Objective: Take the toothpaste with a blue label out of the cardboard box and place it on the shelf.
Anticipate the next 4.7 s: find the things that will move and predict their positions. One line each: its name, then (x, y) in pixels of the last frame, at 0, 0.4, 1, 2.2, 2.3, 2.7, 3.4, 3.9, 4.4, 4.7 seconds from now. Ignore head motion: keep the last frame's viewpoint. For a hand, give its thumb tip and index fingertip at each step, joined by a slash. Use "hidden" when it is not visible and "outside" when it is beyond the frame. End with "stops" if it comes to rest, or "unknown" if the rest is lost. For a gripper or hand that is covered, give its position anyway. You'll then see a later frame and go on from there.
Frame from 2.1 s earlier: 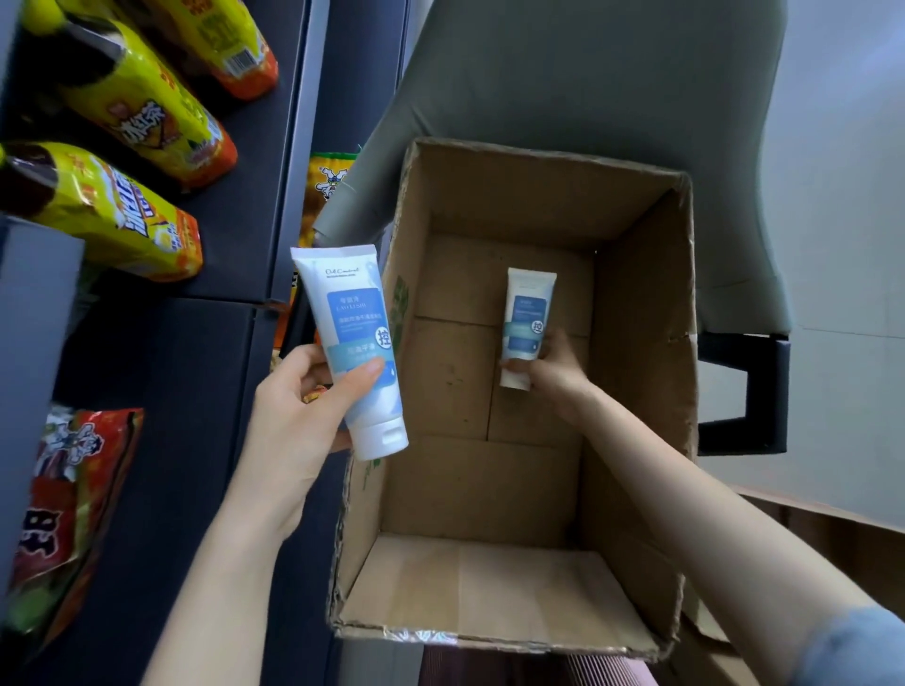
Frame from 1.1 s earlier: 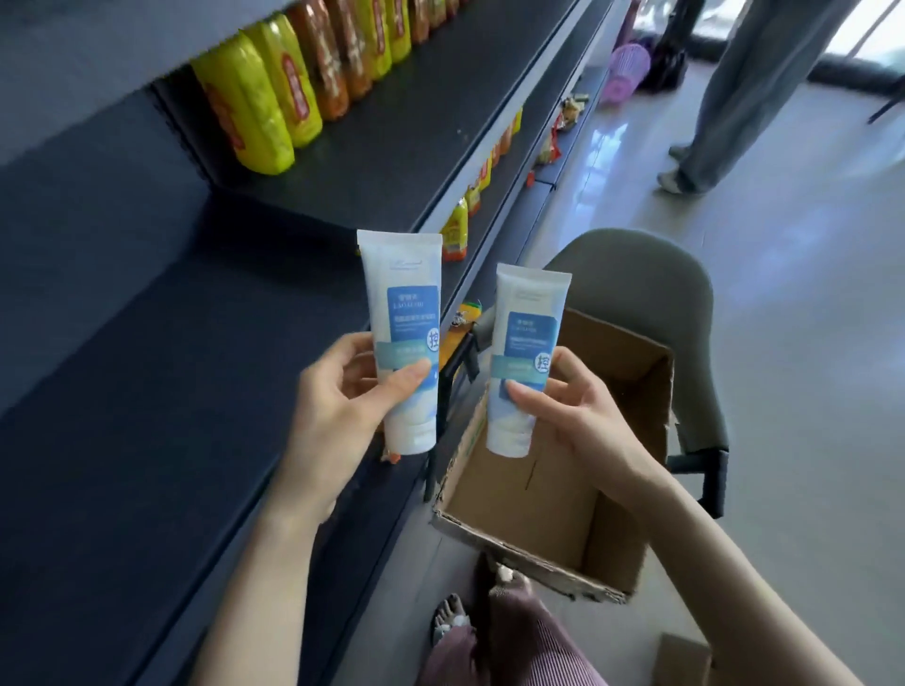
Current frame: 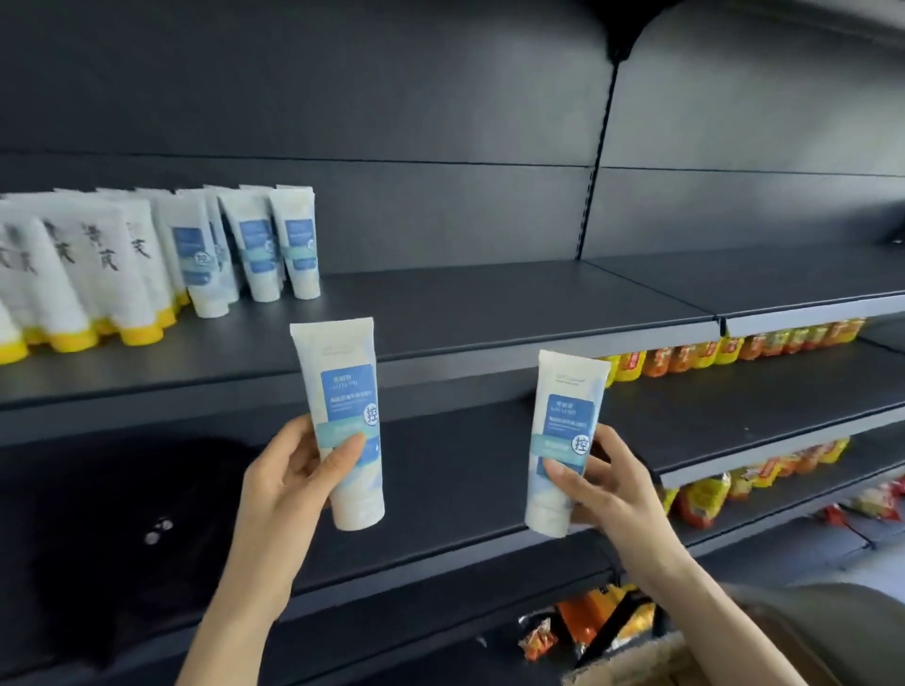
white tube with blue label: (346, 421) (109, 322) outside (76, 247) (107, 244) (173, 244) (225, 232) (308, 249) (302, 251) (291, 261)
white tube with blue label: (564, 443) (387, 355) (257, 246) (285, 246) stops
left hand: (358, 444)/(358, 416) (126, 347)/(132, 315) outside/(6, 274) (89, 267)/(99, 245) (116, 259)/(126, 239) (183, 261)/(182, 237) (115, 270)/(127, 236) outside/(0, 325) outside outside
right hand: (550, 469)/(553, 432) (356, 381)/(369, 346) (233, 270)/(238, 242) (257, 244)/(256, 225) (223, 242)/(225, 227) (170, 300)/(186, 230) (203, 275)/(228, 237) (284, 277)/(315, 256) (278, 280)/(311, 269) (244, 278)/(259, 262)

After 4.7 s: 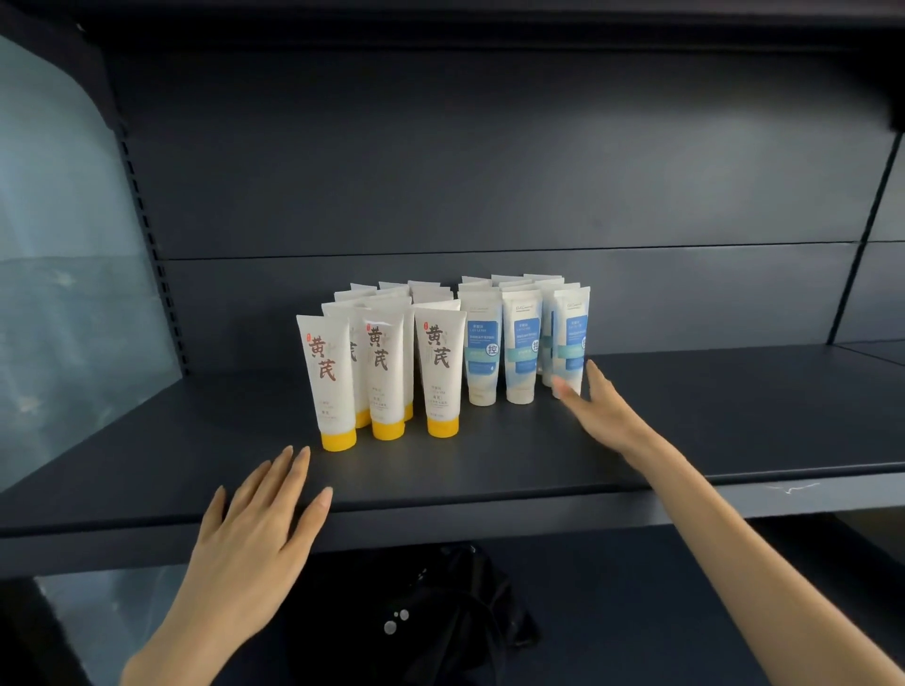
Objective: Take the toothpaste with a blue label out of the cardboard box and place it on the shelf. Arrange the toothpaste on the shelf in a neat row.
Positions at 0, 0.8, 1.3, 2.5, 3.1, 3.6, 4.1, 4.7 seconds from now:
left hand: (319, 489)/(292, 429) (273, 244)/(268, 226) (333, 243)/(336, 224) (353, 290)/(344, 288) (350, 284)/(349, 288) (376, 283)/(376, 283) (381, 282)/(381, 283) (389, 283)/(387, 286)
right hand: (552, 375)/(554, 356) (452, 223)/(449, 215) (407, 227)/(409, 233) (405, 282)/(400, 285) (406, 285)/(402, 281) (427, 284)/(428, 283) (434, 288)/(435, 286) (434, 290)/(437, 289)

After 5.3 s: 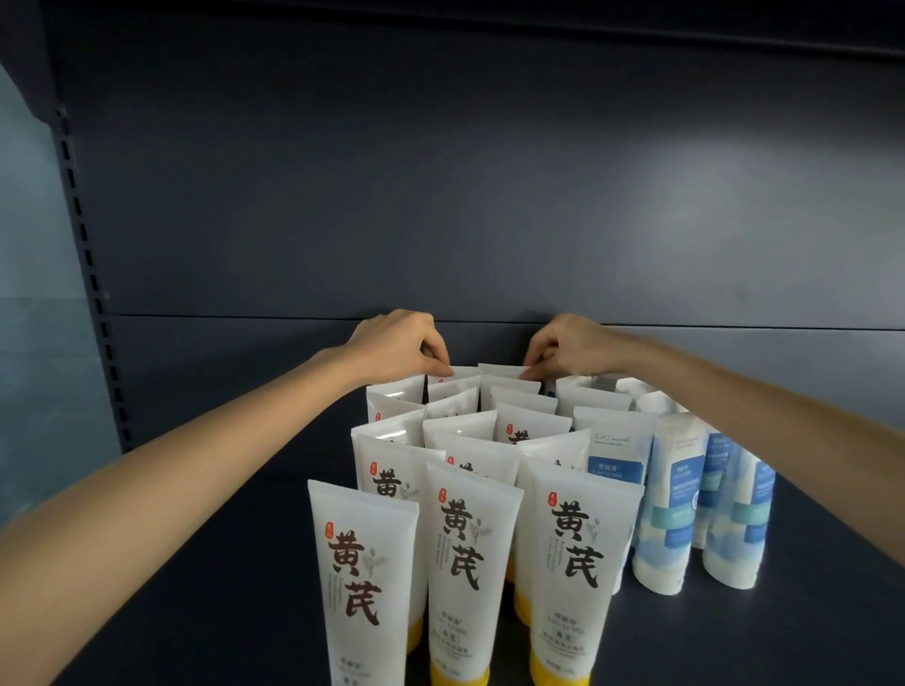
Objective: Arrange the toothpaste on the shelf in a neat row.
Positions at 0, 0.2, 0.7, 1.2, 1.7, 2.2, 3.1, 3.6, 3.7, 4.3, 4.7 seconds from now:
left hand: (455, 365)/(447, 365) (458, 364)/(447, 366) (460, 364)/(453, 363) (406, 380)/(409, 376) (404, 389)/(394, 388) (398, 382)/(390, 381) (398, 388)/(393, 386) (453, 391)/(445, 392) (454, 389)/(446, 391) (454, 380)/(446, 382) (446, 384)/(441, 386)
right hand: (518, 378)/(522, 374) (520, 378)/(524, 373) (516, 362)/(512, 358) (490, 361)/(474, 349) (470, 390)/(469, 386) (456, 387)/(468, 385) (468, 386)/(477, 385) (520, 390)/(520, 389) (525, 391)/(525, 391) (514, 385)/(520, 383) (513, 384)/(515, 385)

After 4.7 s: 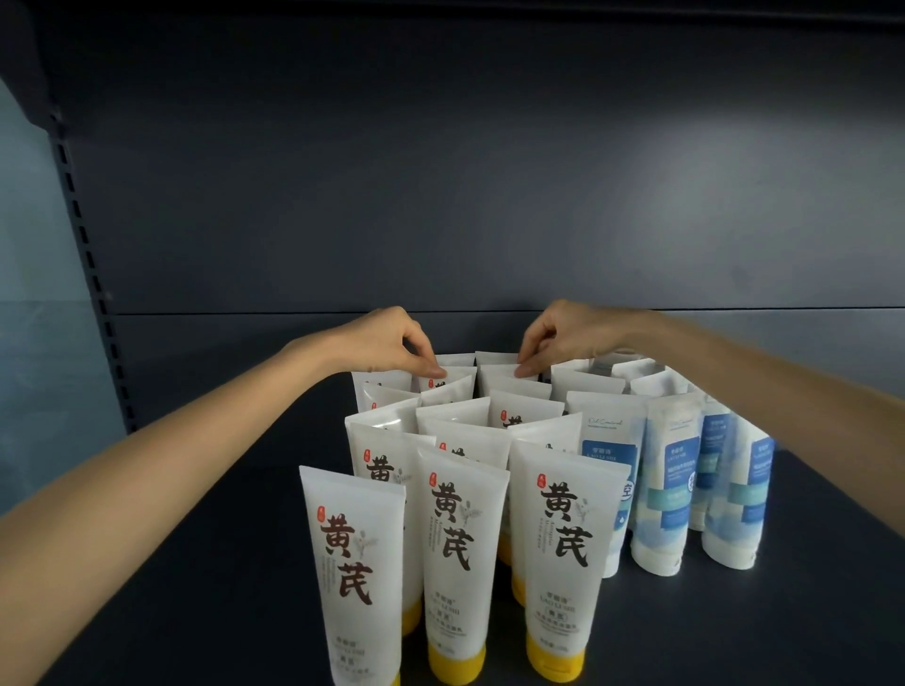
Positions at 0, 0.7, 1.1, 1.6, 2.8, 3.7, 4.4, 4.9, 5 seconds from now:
left hand: (445, 374)/(440, 376) (446, 375)/(440, 379) (410, 362)/(419, 362) (381, 397)/(381, 396) (389, 389)/(389, 388) (396, 389)/(395, 387) (412, 405)/(387, 412) (390, 392)/(376, 396) (385, 391)/(371, 396)
right hand: (513, 372)/(515, 373) (513, 374)/(518, 375) (486, 350)/(484, 351) (449, 395)/(457, 396) (470, 379)/(470, 378) (508, 385)/(517, 384) (466, 407)/(464, 409) (448, 413)/(467, 411) (447, 409)/(463, 407)

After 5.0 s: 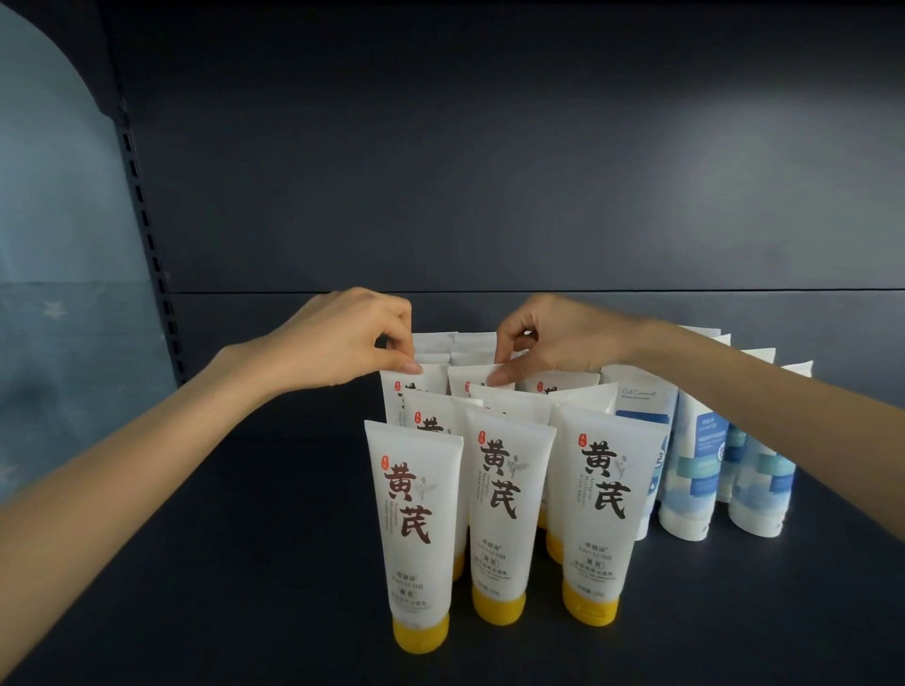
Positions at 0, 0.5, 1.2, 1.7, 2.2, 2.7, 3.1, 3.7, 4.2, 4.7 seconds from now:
white tube with yellow cap: (440, 420) (440, 420) (440, 420) (440, 420) (440, 420) (437, 419) (418, 412) (411, 414) (414, 414) (421, 416)
white tube with yellow cap: (511, 403) (511, 403) (511, 403) (511, 403) (511, 403) (505, 403) (492, 398) (485, 398) (492, 399) (503, 401)
left hand: (425, 363)/(411, 368) (418, 368)/(412, 372) (430, 372)/(431, 376) (431, 370)/(432, 375) (451, 365)/(452, 369) (440, 414)/(440, 411) (417, 399)/(413, 399) (409, 401)/(404, 403) (428, 403)/(426, 397) (491, 398)/(473, 399)
right hand: (483, 380)/(498, 378) (481, 382)/(503, 384) (552, 376)/(556, 380) (551, 372)/(561, 376) (535, 360)/(532, 364) (520, 404)/(514, 408) (492, 398)/(511, 405) (486, 395)/(494, 397) (497, 397)/(499, 399) (570, 401)/(572, 405)

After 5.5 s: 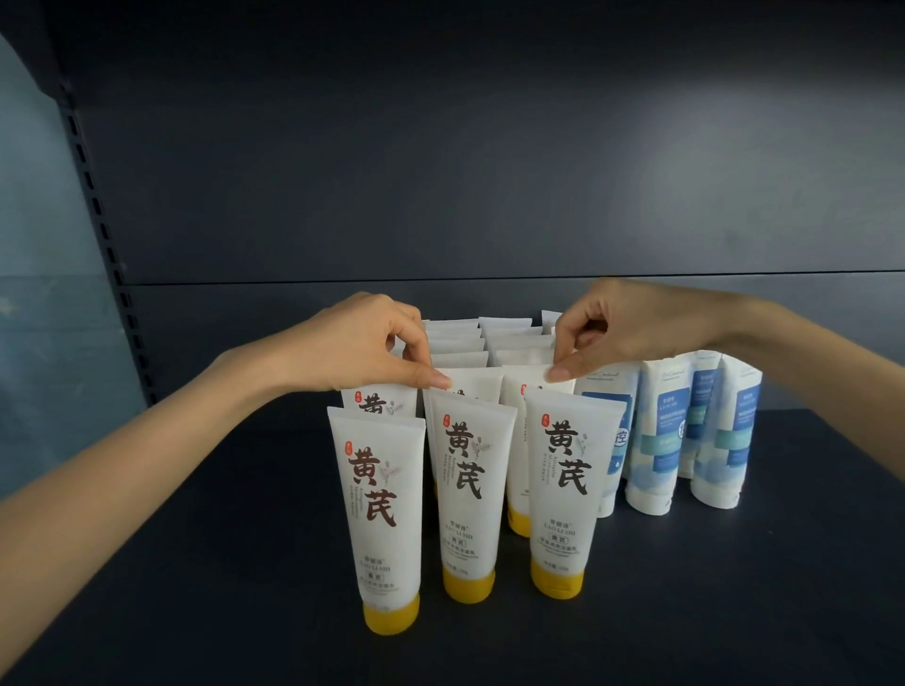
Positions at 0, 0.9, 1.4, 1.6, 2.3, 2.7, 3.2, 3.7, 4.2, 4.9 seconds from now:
white tube with yellow cap: (383, 516) (383, 516) (388, 519) (388, 518) (381, 487) (382, 489) (379, 488) (372, 472) stops
white tube with yellow cap: (471, 494) (471, 494) (474, 495) (472, 495) (466, 490) (466, 492) (466, 493) (471, 489) (473, 488) (452, 457)
white tube with yellow cap: (568, 491) (568, 491) (568, 491) (568, 491) (568, 491) (568, 491) (569, 494) (567, 484) (554, 479) (531, 469)
white tube with yellow cap: (534, 382) (539, 380) (518, 426) stops
left hand: (455, 382)/(434, 385) (450, 380)/(439, 382) (387, 421)/(390, 418) (377, 440)/(374, 434) (375, 414)/(369, 415) (376, 416)/(377, 414) (408, 409)/(415, 398) (441, 406)/(431, 409) (450, 412)/(436, 403) (562, 288)/(558, 292)
right hand: (544, 376)/(557, 381) (549, 380)/(562, 382) (486, 383)/(485, 397) (464, 429)/(489, 426) (474, 417)/(501, 408) (469, 416)/(496, 412) (523, 415)/(485, 385) (574, 415)/(597, 408) (570, 412)/(593, 409) (610, 295)/(610, 294)

